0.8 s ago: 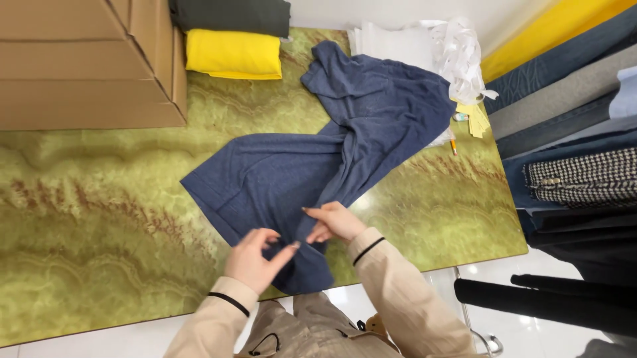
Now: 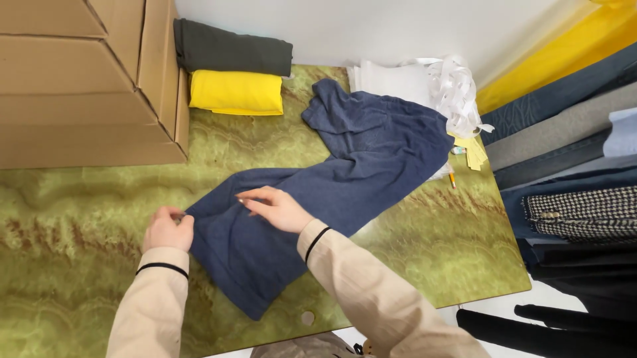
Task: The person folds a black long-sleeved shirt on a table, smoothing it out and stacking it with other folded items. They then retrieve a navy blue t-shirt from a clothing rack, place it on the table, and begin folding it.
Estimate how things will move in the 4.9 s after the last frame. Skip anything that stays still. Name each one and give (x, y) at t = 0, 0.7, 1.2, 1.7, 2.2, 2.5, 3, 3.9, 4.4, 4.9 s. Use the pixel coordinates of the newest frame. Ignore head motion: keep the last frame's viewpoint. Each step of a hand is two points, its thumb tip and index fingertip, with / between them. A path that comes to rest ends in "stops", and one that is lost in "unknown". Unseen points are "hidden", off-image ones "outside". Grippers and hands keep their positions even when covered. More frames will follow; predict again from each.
navy blue t-shirt: (333, 189) (330, 187) (330, 178) (325, 170) (326, 176) (325, 165) (311, 166) (291, 172) (248, 193) (242, 199)
left hand: (188, 218)/(179, 217) (228, 227)/(206, 198) (204, 227)/(201, 223) (191, 212)/(170, 205) (211, 232)/(202, 232) (188, 211)/(179, 216) (191, 205)/(166, 192) (164, 278)/(163, 255) (170, 273)/(154, 237) (138, 269)/(137, 247)
right hand: (244, 201)/(237, 195) (337, 160)/(329, 150) (333, 135)/(336, 135) (320, 134)/(322, 125) (329, 157)/(333, 154) (328, 132)/(329, 130) (318, 149)/(317, 136) (268, 214)/(267, 212) (395, 199)/(419, 196) (393, 214)/(399, 210)

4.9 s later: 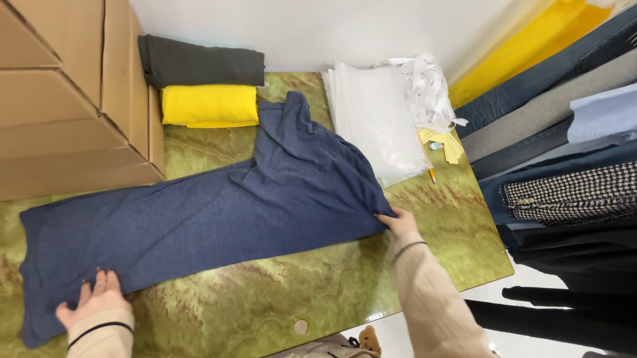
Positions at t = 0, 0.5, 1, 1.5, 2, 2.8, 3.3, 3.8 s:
navy blue t-shirt: (221, 217) (224, 268) (243, 269) (244, 265) (251, 263) (249, 243) (241, 242) (212, 253)
left hand: (115, 301)/(113, 277) (157, 294)/(152, 268) (239, 225)/(220, 205) (235, 226)/(216, 205) (259, 193)/(249, 181) (283, 172)/(291, 144) (284, 164)/(283, 152) (308, 291)/(298, 280)
right hand: (376, 217)/(382, 212) (392, 247)/(396, 247) (308, 163)/(324, 153) (323, 156)/(325, 160) (308, 155)/(315, 153) (311, 163)/(309, 153) (325, 150)/(327, 142) (353, 257)/(346, 255)

